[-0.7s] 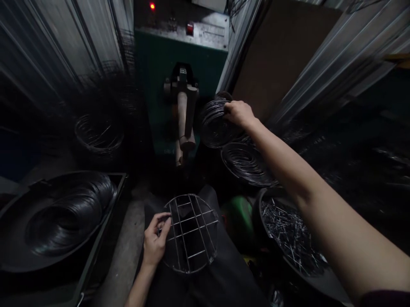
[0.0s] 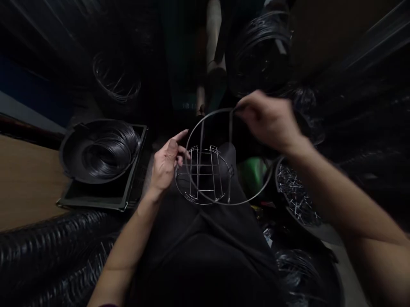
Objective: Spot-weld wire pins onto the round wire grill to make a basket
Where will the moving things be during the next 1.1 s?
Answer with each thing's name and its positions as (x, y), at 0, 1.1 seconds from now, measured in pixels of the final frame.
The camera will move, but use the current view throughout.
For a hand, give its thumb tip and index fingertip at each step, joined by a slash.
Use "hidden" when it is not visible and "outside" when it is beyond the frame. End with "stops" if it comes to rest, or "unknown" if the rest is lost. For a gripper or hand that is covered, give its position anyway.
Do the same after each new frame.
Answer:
wire ring with two crossbars: (231, 156) (208, 175)
left hand: (175, 142)/(185, 134) (189, 168)/(182, 157)
right hand: (239, 112)/(235, 112) (217, 195)/(213, 178)

